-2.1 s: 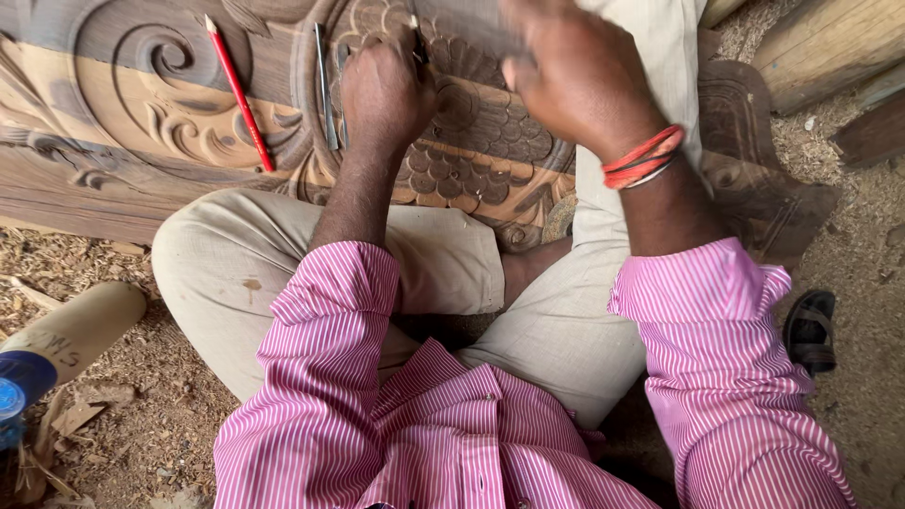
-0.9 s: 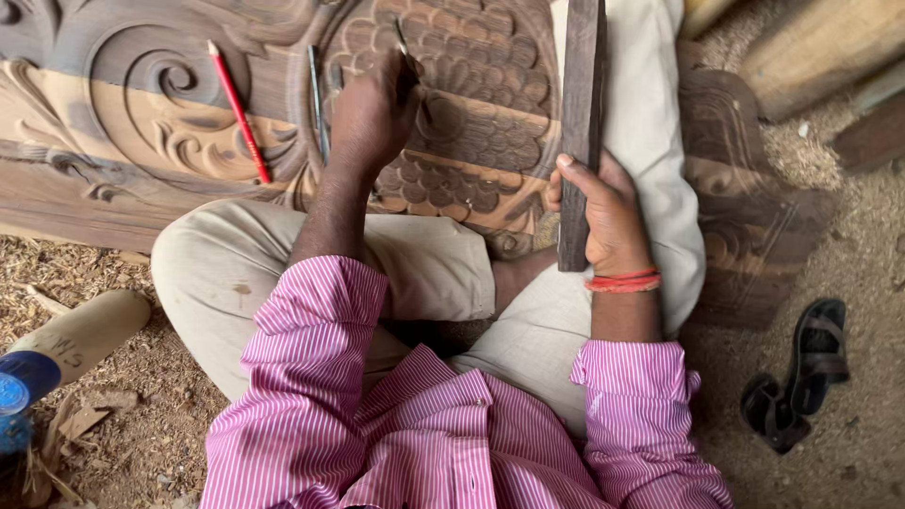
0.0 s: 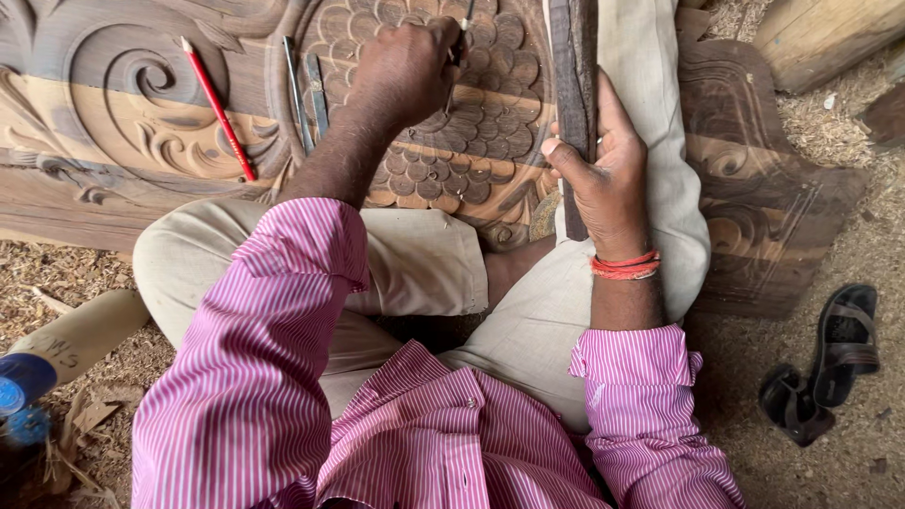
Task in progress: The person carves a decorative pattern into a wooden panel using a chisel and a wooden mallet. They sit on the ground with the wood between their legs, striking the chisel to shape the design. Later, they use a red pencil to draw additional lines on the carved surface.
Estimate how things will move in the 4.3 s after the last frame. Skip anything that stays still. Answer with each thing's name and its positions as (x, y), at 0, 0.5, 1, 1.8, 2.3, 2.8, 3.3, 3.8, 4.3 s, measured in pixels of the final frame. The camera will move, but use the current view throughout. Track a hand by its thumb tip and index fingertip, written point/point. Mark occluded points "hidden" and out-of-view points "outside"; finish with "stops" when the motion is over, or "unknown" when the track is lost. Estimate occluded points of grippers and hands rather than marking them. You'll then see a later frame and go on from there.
dark wooden mallet stick: (574, 82) (583, 72) (597, 77) (551, 77) (572, 77) (602, 78) (548, 91) (589, 84) (549, 66)
slim metal carving chisel: (458, 49) (474, 45) (477, 57) (481, 67) (483, 63) (484, 84) (493, 106) (360, 76) (380, 57)
left hand: (454, 63)/(444, 46) (457, 69)/(458, 48) (445, 68)/(459, 56) (458, 66)/(473, 62) (467, 67)/(478, 56) (468, 76)/(476, 79) (476, 105)/(486, 101) (381, 91)/(365, 76) (393, 75)/(375, 60)
right hand: (549, 141)/(585, 62) (554, 120)/(614, 39) (553, 124)/(612, 53) (550, 128)/(611, 34) (553, 125)/(611, 51) (559, 132)/(624, 67) (562, 148)/(627, 80) (562, 144)/(599, 83) (524, 133)/(564, 72)

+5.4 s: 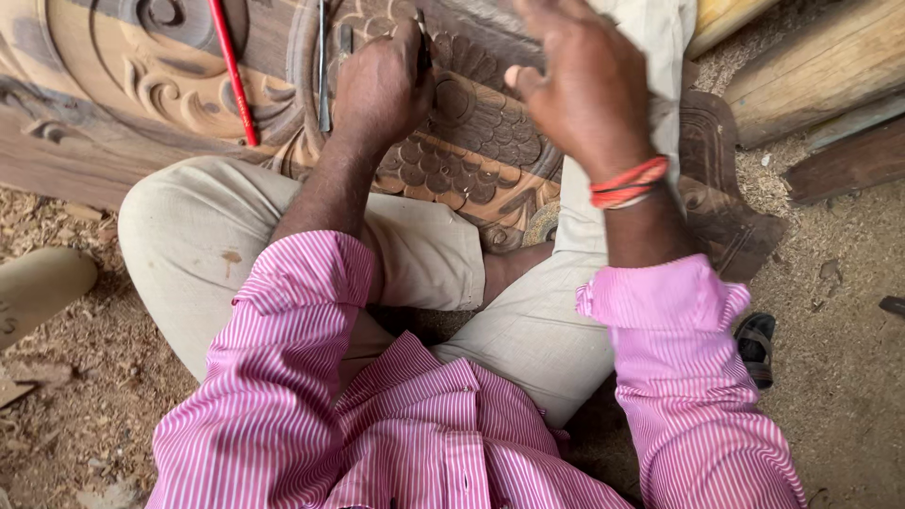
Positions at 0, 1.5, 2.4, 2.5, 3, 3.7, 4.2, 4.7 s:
dark wooden mallet stick: (488, 11) outside (571, 80) (593, 125) (619, 136) (642, 146) (714, 218) (876, 307)
slim metal carving chisel: (423, 45) (400, 48) (392, 25) (440, 51) (515, 58) (321, 44) (210, 164) (138, 267)
left hand: (424, 64)/(411, 47) (412, 81)/(393, 55) (421, 43)/(407, 34) (441, 44)/(428, 28) (485, 70)/(498, 52) (356, 57)/(350, 30) (219, 167)/(211, 127) (109, 282)/(117, 223)
right hand: (513, 69)/outside (496, 55)/outside (544, 146)/(556, 91) (561, 183)/(562, 153) (564, 190)/(595, 150) (587, 191)/(626, 147) (630, 275)/(684, 220) (767, 337)/(808, 289)

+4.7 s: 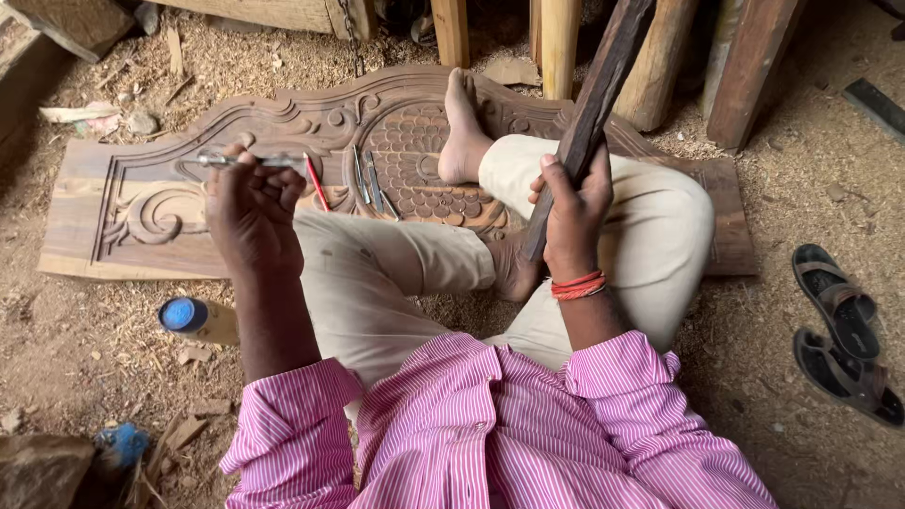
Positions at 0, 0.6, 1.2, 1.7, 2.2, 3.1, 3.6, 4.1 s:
dark wooden mallet stick: (591, 116) (572, 130) (484, 109) (391, 107) (398, 114) (398, 123) stops
slim metal carving chisel: (252, 161) (352, 153) (383, 177) (391, 169) (390, 166) (398, 174) (393, 173) (403, 178)
left hand: (243, 157)/(247, 150) (365, 141)/(358, 140) (398, 184)/(382, 181) (407, 176)/(390, 166) (405, 176)/(392, 166) (408, 179)/(384, 169) (406, 181)/(394, 173) (411, 180)/(394, 174)
right hand: (547, 155)/(568, 129) (538, 190)/(557, 154) (476, 152)/(489, 111) (403, 135)/(396, 77) (410, 138)/(400, 90) (401, 130)/(396, 114) unknown

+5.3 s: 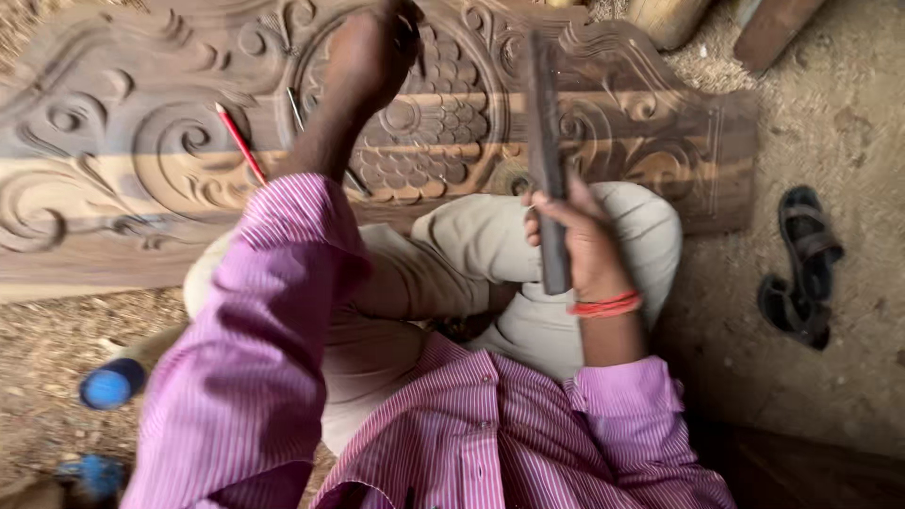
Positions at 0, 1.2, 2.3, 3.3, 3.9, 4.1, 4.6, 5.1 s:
dark wooden mallet stick: (546, 156) (502, 147) (501, 140) (504, 142) (495, 160) (473, 157) (466, 159) (470, 176)
slim metal carving chisel: (416, 45) (445, 111) (447, 116) (444, 126) (444, 140) (441, 140) (440, 144) (434, 157)
left hand: (416, 37)/(421, 21) (414, 107)/(430, 106) (414, 117)/(426, 115) (420, 119)/(451, 118) (428, 129)/(419, 131) (426, 132)/(425, 133) (423, 134)/(417, 134) (419, 141)/(403, 139)
right hand: (543, 201)/(539, 172) (476, 191)/(533, 129) (470, 171)/(530, 131) (469, 177)/(527, 149) (462, 189)/(513, 164) (450, 193)/(494, 158) (439, 195)/(484, 163) (449, 200)/(486, 173)

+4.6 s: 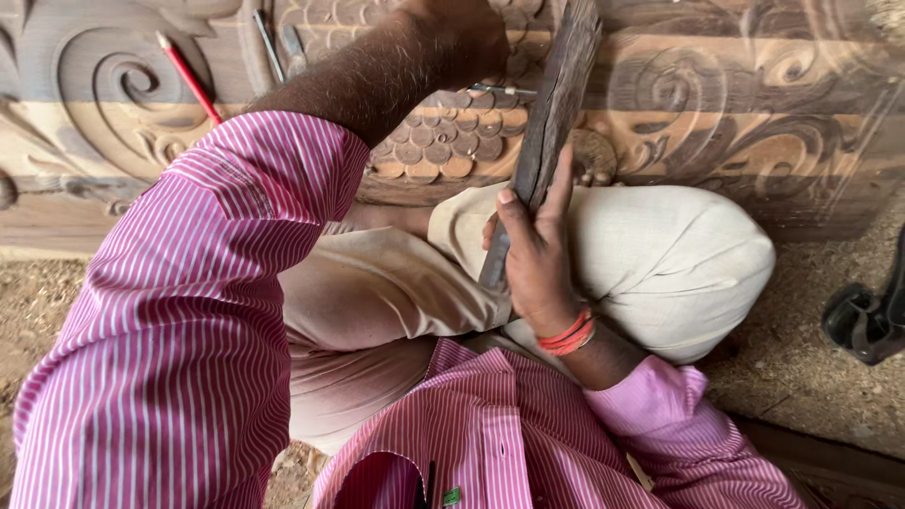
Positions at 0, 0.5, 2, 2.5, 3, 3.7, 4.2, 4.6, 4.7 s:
dark wooden mallet stick: (544, 139) (541, 155) (588, 138) (578, 118) (570, 135) (556, 127) (553, 121) stops
slim metal carving chisel: (495, 89) (490, 110) (346, 110) (391, 122) (347, 111) (378, 143) (385, 149) stops
left hand: (474, 74)/(464, 73) (466, 81)/(445, 77) (369, 73)/(347, 64) (407, 108)/(397, 96) (364, 77)/(351, 56) (383, 122)/(375, 117) (391, 133)/(375, 119) stops
right hand: (505, 194)/(565, 140) (515, 197)/(562, 149) (569, 229)/(549, 200) (584, 185)/(556, 161) (569, 170)/(541, 134) (544, 162)/(530, 159) (538, 159)/(526, 154) stops

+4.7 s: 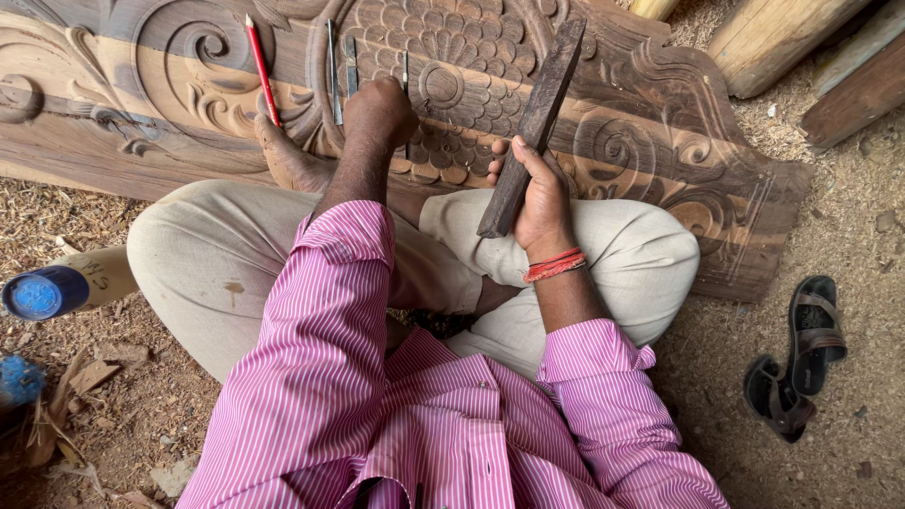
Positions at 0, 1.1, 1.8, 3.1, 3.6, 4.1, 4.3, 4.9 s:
dark wooden mallet stick: (533, 127) (580, 66) (564, 31) (579, 30) stops
red pencil: (263, 72) (263, 72) outside (393, 105) (423, 15) stops
left hand: (405, 127)/(392, 110) (338, 44)/(319, 41) (320, 18)/(309, 2) (455, 262)/(453, 255) (439, 252)/(440, 240) stops
right hand: (521, 140)/(510, 139) (558, 111)/(611, 59) (555, 61)/(590, 14) (411, 126)/(421, 118) (459, 68)/(460, 58) stops

